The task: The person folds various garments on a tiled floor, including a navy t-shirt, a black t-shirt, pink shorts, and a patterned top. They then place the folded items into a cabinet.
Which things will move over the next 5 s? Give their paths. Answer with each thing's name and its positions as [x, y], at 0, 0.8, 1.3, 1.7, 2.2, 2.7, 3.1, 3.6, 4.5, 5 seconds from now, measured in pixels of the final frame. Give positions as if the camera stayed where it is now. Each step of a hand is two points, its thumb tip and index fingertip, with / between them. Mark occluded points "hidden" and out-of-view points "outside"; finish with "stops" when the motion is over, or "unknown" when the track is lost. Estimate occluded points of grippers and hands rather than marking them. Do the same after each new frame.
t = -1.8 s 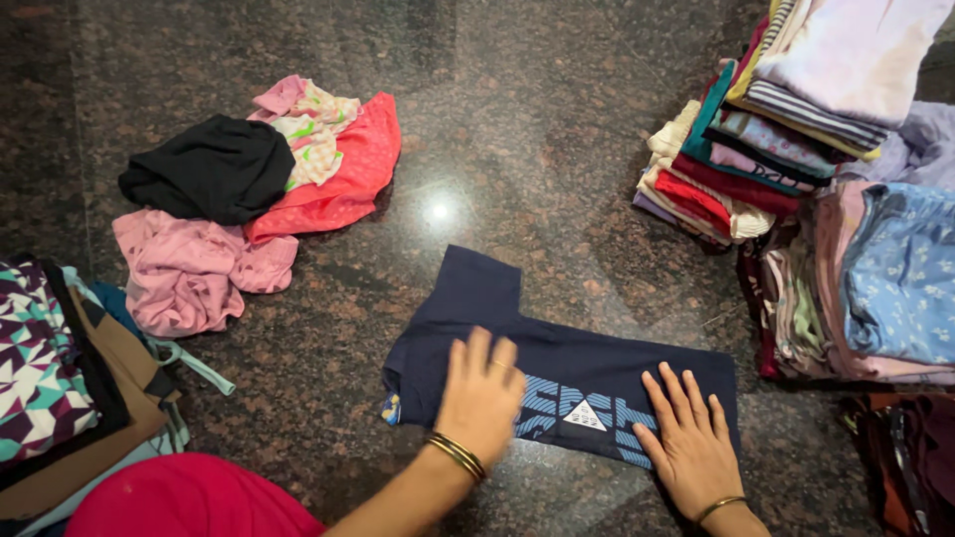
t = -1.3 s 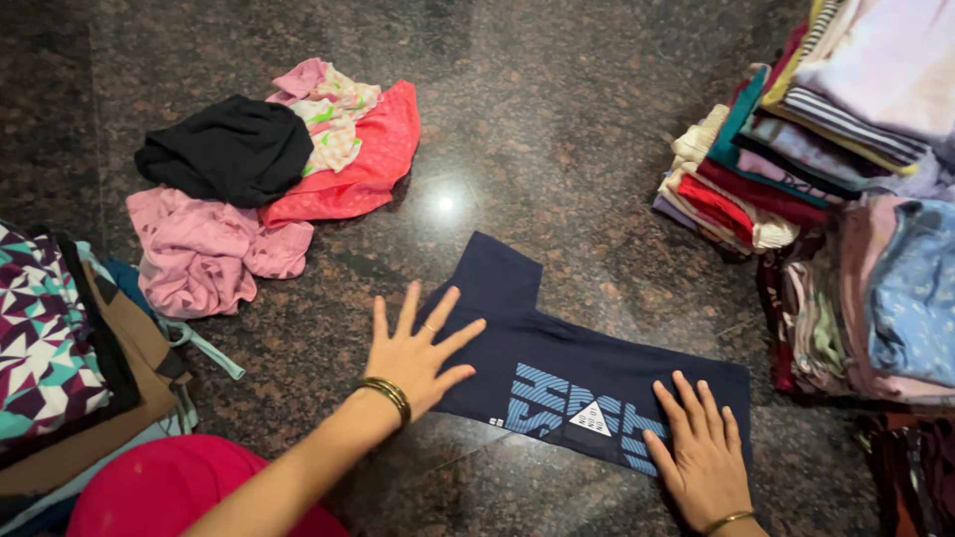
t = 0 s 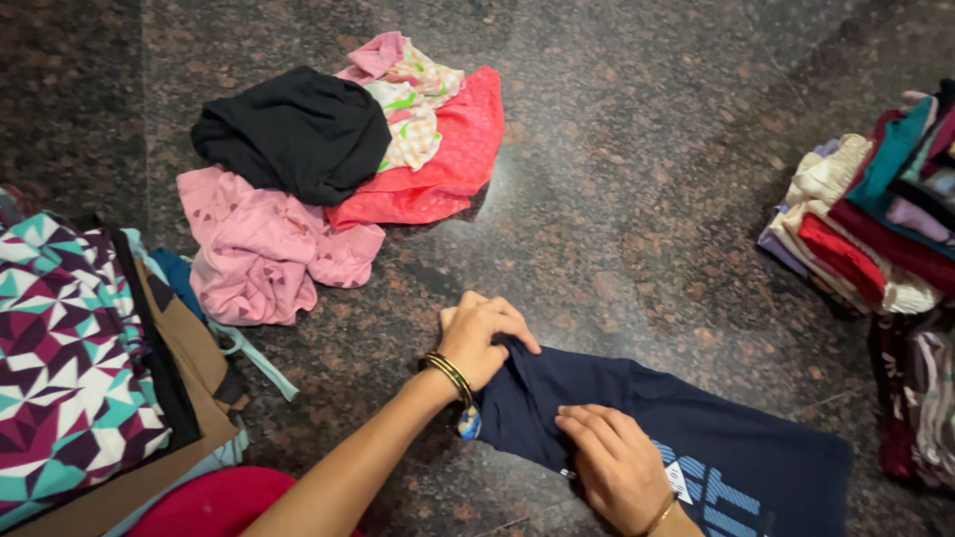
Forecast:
navy printed t-shirt: [657, 433] [682, 468] [697, 444] [694, 447] [718, 468] [843, 462] outside outside hidden hidden
black t-shirt with rainbow print: [294, 134] [294, 134] [294, 134] [294, 134] [294, 134] [294, 134] [294, 134] [294, 134] [294, 134] [428, 166]
left hand: [496, 354]/[531, 350] [618, 416]/[608, 400] [640, 513]/[673, 444] [669, 468]/[645, 400] [719, 490]/[699, 458] [894, 500]/[901, 435] outside outside [378, 258]/[358, 219] [428, 218]/[439, 137]
right hand: [583, 452]/[562, 416] [543, 485]/[597, 419] [697, 467]/[700, 446] [722, 465]/[757, 478] [734, 508]/[694, 481] [862, 503]/[841, 441] outside outside [534, 397]/[525, 345] [535, 402]/[533, 351]

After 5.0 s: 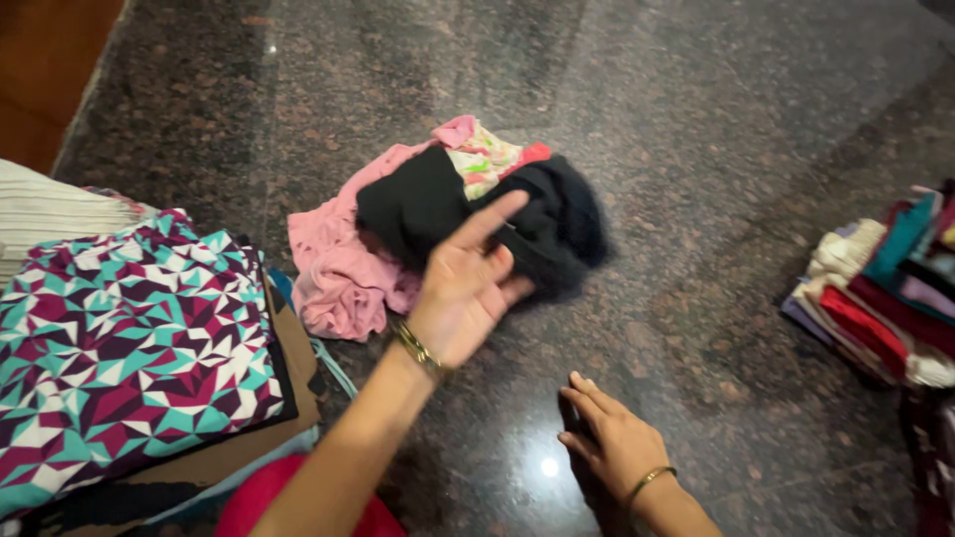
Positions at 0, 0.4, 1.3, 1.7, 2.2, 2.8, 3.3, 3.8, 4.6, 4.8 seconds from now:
black t-shirt with rainbow print: [492, 221] [505, 370] [713, 439] [656, 425] [664, 452] [659, 476] [769, 404] [773, 348] [692, 436] [676, 461]
left hand: [499, 256]/[510, 198] [495, 370]/[482, 328] [622, 364]/[618, 335] [612, 506]/[622, 453] [517, 517]/[601, 463] [542, 447]/[488, 391] [630, 273]/[619, 281] [629, 309]/[633, 262] [626, 457]/[637, 380] [598, 508]/[609, 396]
right hand: [566, 437]/[567, 390] [595, 496]/[599, 449] outside/[802, 527] [766, 488]/[813, 476] [829, 494]/[812, 478] outside outside [952, 506]/outside [753, 506]/[775, 458] outside/[768, 488]

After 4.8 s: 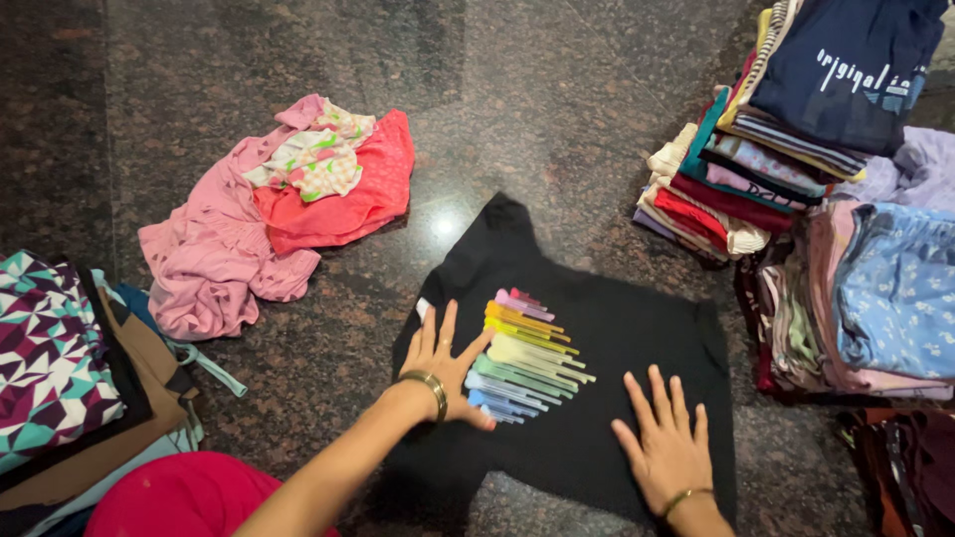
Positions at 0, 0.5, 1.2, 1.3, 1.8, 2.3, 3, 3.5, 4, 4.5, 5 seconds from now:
black t-shirt with rainbow print: [560, 373] [550, 389] [563, 395] [560, 398] [561, 392] [555, 352] [559, 350] [544, 377] [548, 354] [545, 350] [550, 373]
left hand: [489, 430]/[489, 331] [490, 372]/[479, 298] [498, 379]/[491, 289] [498, 379]/[492, 289] [497, 380]/[491, 289] [508, 334]/[489, 258] [387, 412]/[427, 385] [399, 380]/[422, 384] [424, 286]/[439, 288] [424, 283]/[417, 293] [400, 362]/[392, 312]
right hand: [616, 424]/[630, 374] [627, 370]/[660, 320] [715, 326]/[709, 318] [720, 327]/[722, 325] [730, 309]/[722, 316] [607, 375]/[628, 318] [695, 469]/[674, 432] [759, 468]/[735, 445] [703, 357]/[708, 357] [620, 376]/[634, 338] [630, 404]/[643, 360]

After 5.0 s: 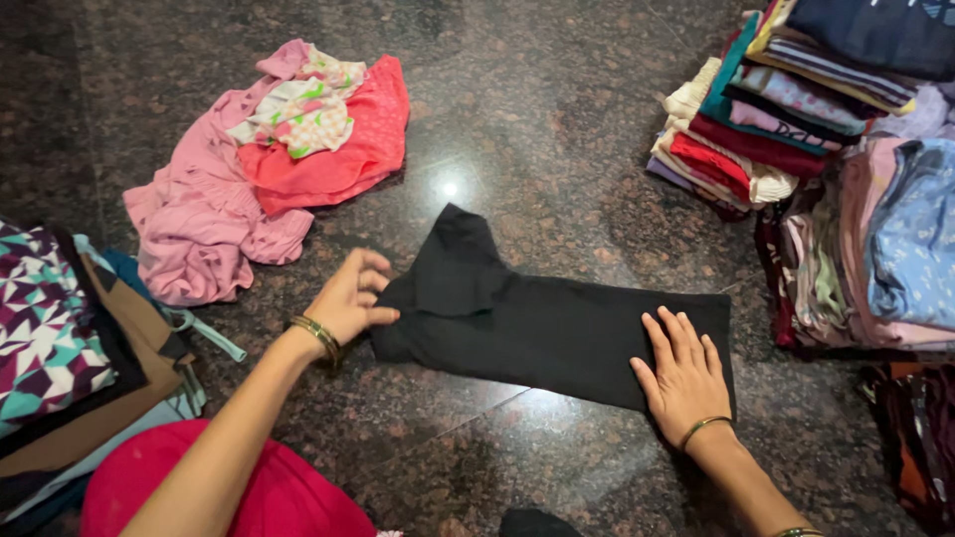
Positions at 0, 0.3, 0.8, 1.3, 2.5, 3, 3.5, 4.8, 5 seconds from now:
black t-shirt with rainbow print: [552, 331] [557, 330] [553, 333] [565, 341] [527, 329] [543, 340] stops
left hand: [397, 323]/[387, 273] [401, 327]/[361, 316] [379, 355]/[365, 341] [448, 343]/[414, 339] [420, 309]/[431, 260] [431, 325]/[436, 257] [428, 336]/[442, 259] [447, 311]/[424, 297] [450, 295]/[451, 302]
right hand: [635, 362]/[649, 317] [638, 363]/[652, 317] [640, 364]/[653, 319] [650, 388]/[667, 340] [513, 311]/[486, 298] [496, 275]/[497, 245] [517, 243]/[536, 235] [398, 391]/[436, 321] [465, 357]/[483, 325]

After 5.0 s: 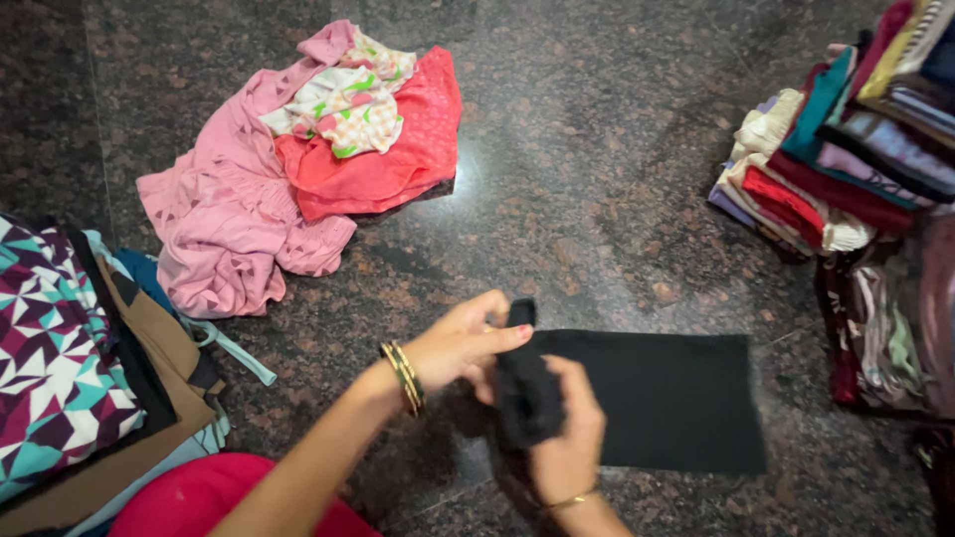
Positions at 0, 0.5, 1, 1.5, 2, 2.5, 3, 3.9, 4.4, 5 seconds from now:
black t-shirt with rainbow print: [619, 397] [654, 398] [650, 404] [678, 388] [689, 394] [690, 395] [674, 389] [699, 394] [706, 413] outside
left hand: [516, 333]/[511, 338] [598, 452]/[634, 404] [629, 370]/[615, 332] [656, 348]/[623, 334] [706, 333]/[675, 320] [703, 333]/[706, 291] [684, 334]/[681, 302] [678, 296]/[651, 262] [712, 404]/[702, 402] outside
right hand: [522, 399]/[541, 363] [680, 407]/[692, 389] [684, 421]/[736, 414] [721, 408]/[749, 396] [715, 416]/[749, 402] [713, 419]/[747, 405] [742, 346]/[752, 356] [729, 393]/[769, 353] [747, 428]/[720, 408] outside

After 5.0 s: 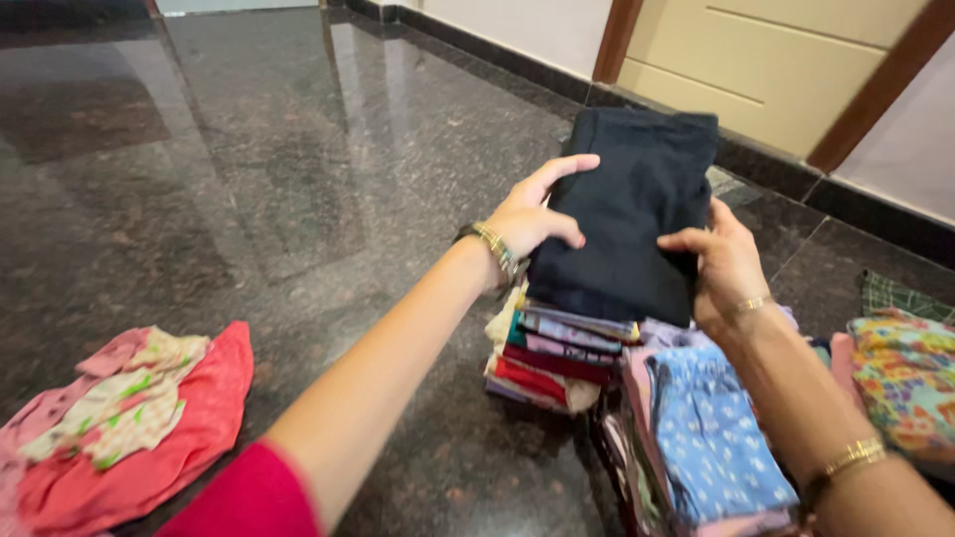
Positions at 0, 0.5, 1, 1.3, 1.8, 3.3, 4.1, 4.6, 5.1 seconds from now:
black t-shirt with rainbow print: [627, 216] [599, 241] stops
coral red top: [164, 440] [164, 440] [164, 440] [164, 440] [282, 492] outside [487, 497] outside outside
left hand: [573, 245]/[594, 169] [575, 274]/[575, 235] [415, 413]/[403, 382] [150, 520]/[87, 482] outside [316, 529]/[311, 500] [395, 528]/[366, 470] outside outside
right hand: [668, 250]/[671, 202] [643, 283]/[670, 256] [442, 446]/[441, 412] outside/[400, 528] outside/[396, 526] outside [497, 525]/[510, 468] outside [424, 530]/[414, 496]

